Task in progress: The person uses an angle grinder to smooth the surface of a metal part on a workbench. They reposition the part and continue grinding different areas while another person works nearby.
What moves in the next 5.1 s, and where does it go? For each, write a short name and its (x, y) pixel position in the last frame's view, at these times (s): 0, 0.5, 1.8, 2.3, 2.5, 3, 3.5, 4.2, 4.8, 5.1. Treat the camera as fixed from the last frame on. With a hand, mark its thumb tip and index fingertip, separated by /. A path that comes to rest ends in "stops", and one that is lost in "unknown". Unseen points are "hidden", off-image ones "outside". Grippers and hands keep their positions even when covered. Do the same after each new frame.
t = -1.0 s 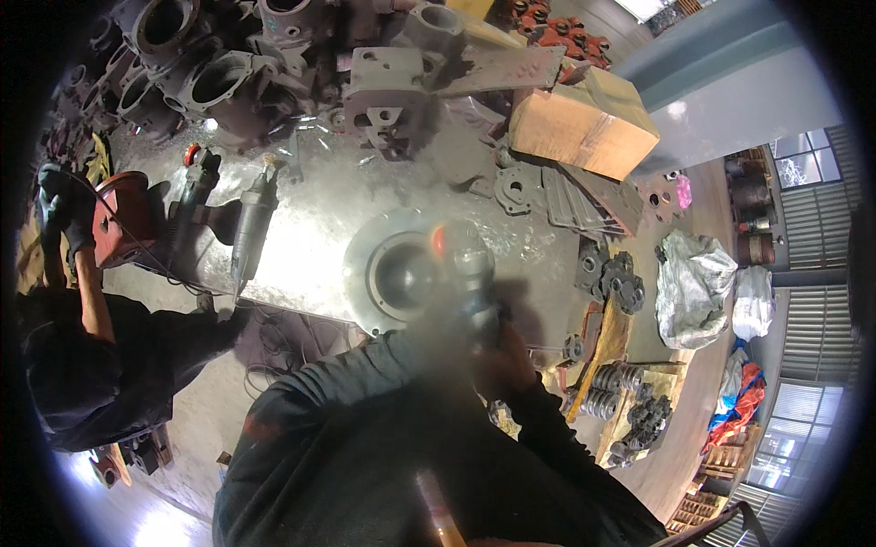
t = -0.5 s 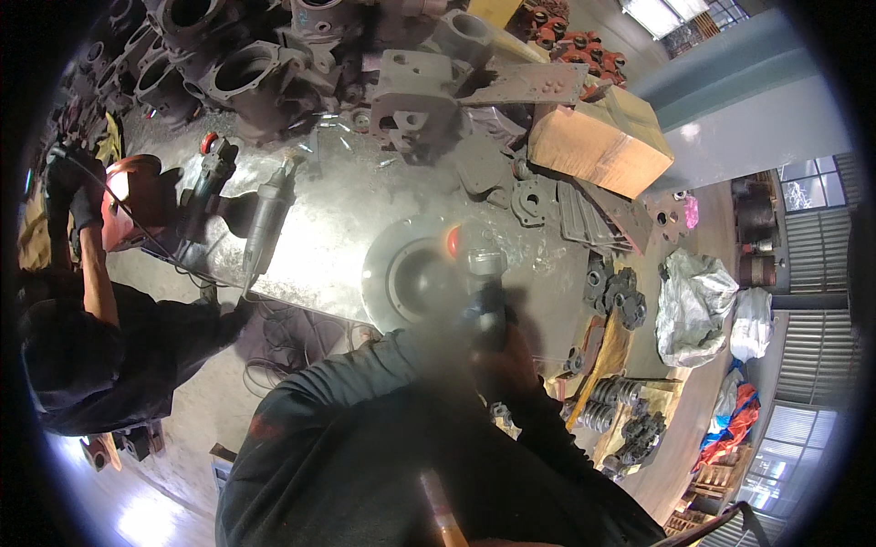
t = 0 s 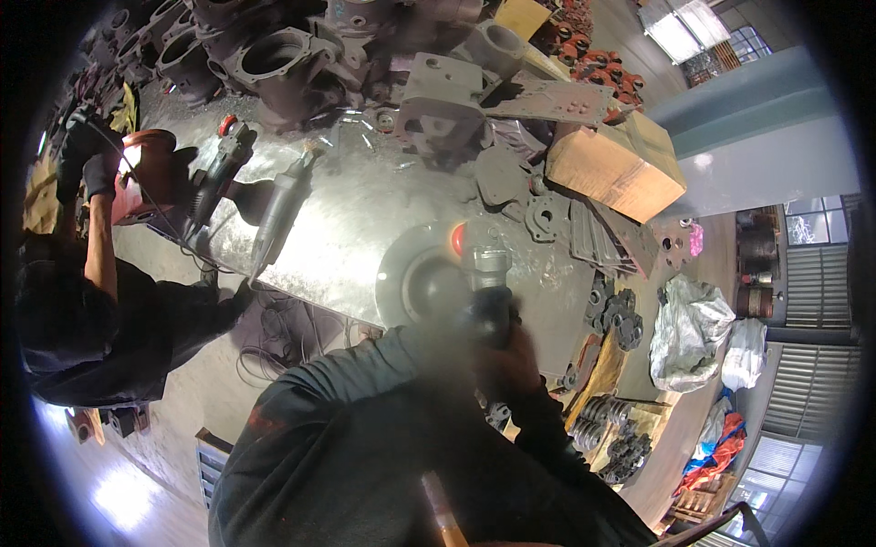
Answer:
angle grinder with red disc: (487, 280) (466, 279) (447, 283) (448, 281) (468, 255) (461, 275) (441, 301) (434, 324) stops
left hand: (468, 305)/(488, 279) (488, 307)/(495, 279) (448, 302)/(447, 271) (450, 301)/(457, 279) (471, 285)/(476, 269) (469, 315)/(476, 309) (455, 329)/(468, 319) (431, 338)/(456, 332) (426, 351)/(448, 343) (436, 350)/(455, 338)
right hand: (477, 350)/(483, 332) (461, 343)/(466, 317) (466, 359)/(461, 336) (469, 355)/(462, 322) (478, 335)/(474, 303) (467, 369)/(464, 340) (458, 373)/(461, 343) (465, 387)/(449, 376) (470, 404)/(449, 404) (469, 403)/(447, 403)

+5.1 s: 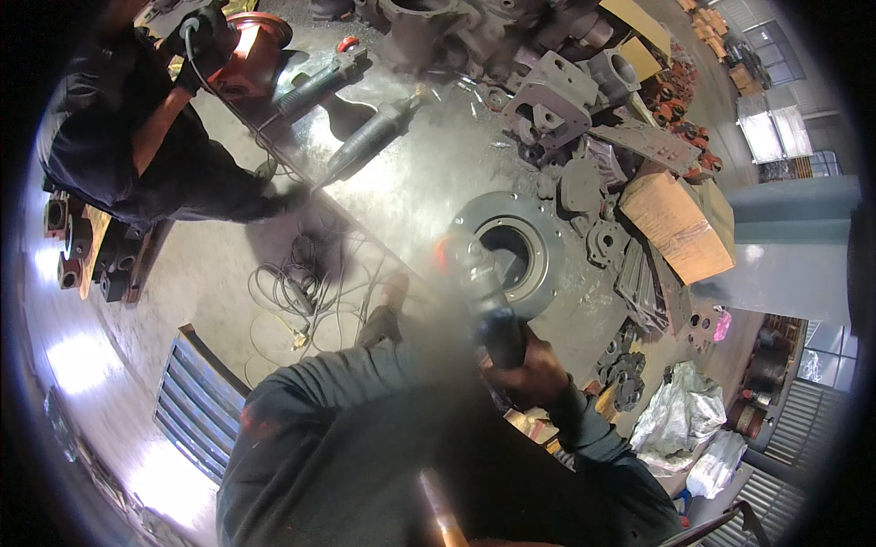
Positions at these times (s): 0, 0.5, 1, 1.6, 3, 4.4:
angle grinder with red disc: (483, 290) (492, 290) (499, 281) (477, 294) (501, 333) (508, 356)
left hand: (478, 313)/(497, 311) (493, 315)/(508, 308) (489, 312)/(501, 308) (484, 320)/(494, 306) (478, 342)/(500, 348) (480, 371)/(479, 366)
right hand: (491, 376)/(473, 365) (493, 367)/(489, 339) (490, 364)/(500, 329) (484, 359)/(504, 324) (481, 405)/(487, 377) (488, 427)/(501, 395)

